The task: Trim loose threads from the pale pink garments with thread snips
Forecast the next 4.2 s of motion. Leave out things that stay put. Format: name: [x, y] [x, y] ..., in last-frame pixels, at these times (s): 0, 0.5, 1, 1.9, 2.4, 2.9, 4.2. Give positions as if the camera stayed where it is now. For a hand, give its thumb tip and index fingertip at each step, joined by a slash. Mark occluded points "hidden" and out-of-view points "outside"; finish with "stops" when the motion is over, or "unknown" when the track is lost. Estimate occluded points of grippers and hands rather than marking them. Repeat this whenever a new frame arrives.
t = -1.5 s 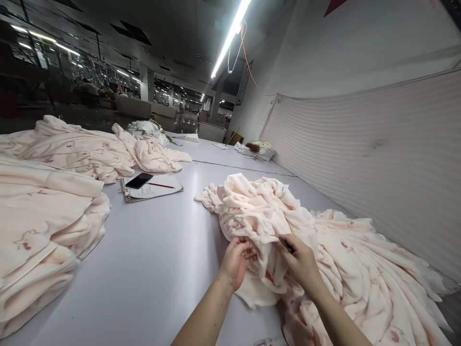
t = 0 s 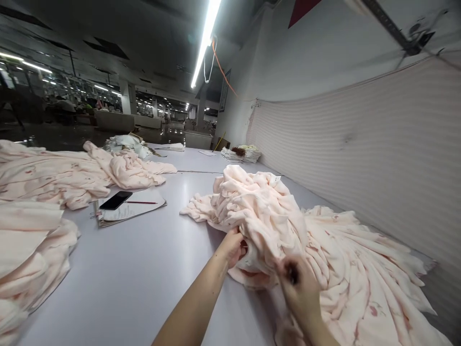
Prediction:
black thread snips: [292, 274] [267, 235] [259, 223] [322, 221] [242, 218] [186, 217] [122, 216]
bundle of pale pink garments: [259, 216] [261, 210] [253, 211] [270, 203] [255, 199] [243, 196] [243, 196]
left hand: [254, 235]/[254, 228] [247, 216]/[248, 214] [244, 245]/[247, 241] [279, 183]/[278, 185] unknown
right hand: [274, 261]/[278, 265] [274, 231]/[264, 229] [265, 222]/[256, 218] [317, 217]/[312, 211] unknown

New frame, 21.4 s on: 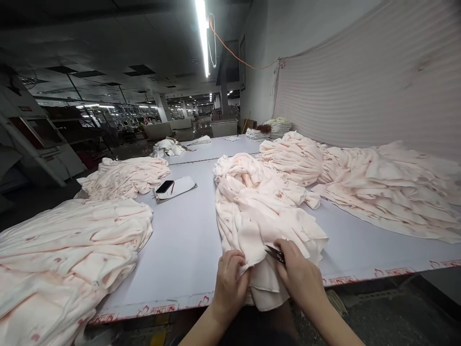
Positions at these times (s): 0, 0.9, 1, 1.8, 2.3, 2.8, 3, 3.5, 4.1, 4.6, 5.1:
black thread snips: [275, 254] [276, 254] [276, 254] [268, 249] [277, 255] [277, 262] [279, 258] [278, 260] [297, 259] [323, 246] [323, 257]
bundle of pale pink garments: [259, 216] [253, 216] [258, 215] [257, 208] [261, 209] [263, 210] [263, 208] [264, 207] [265, 211] [266, 210] [272, 209]
left hand: [242, 270]/[247, 270] [248, 271]/[252, 263] [251, 262]/[249, 257] [251, 244]/[258, 243] [255, 248]/[263, 243] [257, 243]/[259, 247] [258, 247]/[259, 238] [258, 246]/[257, 246] [257, 236]/[257, 236] [282, 252]/[287, 247] [274, 233]/[283, 232]

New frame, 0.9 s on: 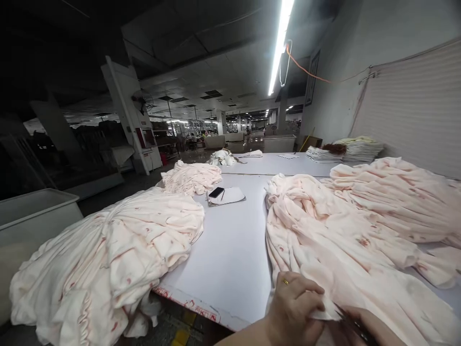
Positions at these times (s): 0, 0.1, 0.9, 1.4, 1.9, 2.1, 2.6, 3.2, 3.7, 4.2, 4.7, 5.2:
black thread snips: [368, 321] [368, 321] [360, 309] [378, 326] [379, 336] [384, 333] [381, 334] outside outside outside outside outside
bundle of pale pink garments: [335, 255] [342, 256] [343, 246] [350, 249] [354, 252] [355, 250] [355, 249] [359, 255] [351, 253] [363, 255] [380, 259] [356, 258]
left hand: [321, 323]/[331, 316] [328, 312]/[325, 304] [333, 290]/[342, 293] [339, 299]/[351, 297] [343, 292]/[345, 300] [345, 300]/[344, 286] [344, 298]/[340, 296] [346, 284]/[344, 283] [380, 323]/[390, 320] [366, 289]/[384, 295] [366, 268]/[341, 262] [357, 324]/[362, 287]

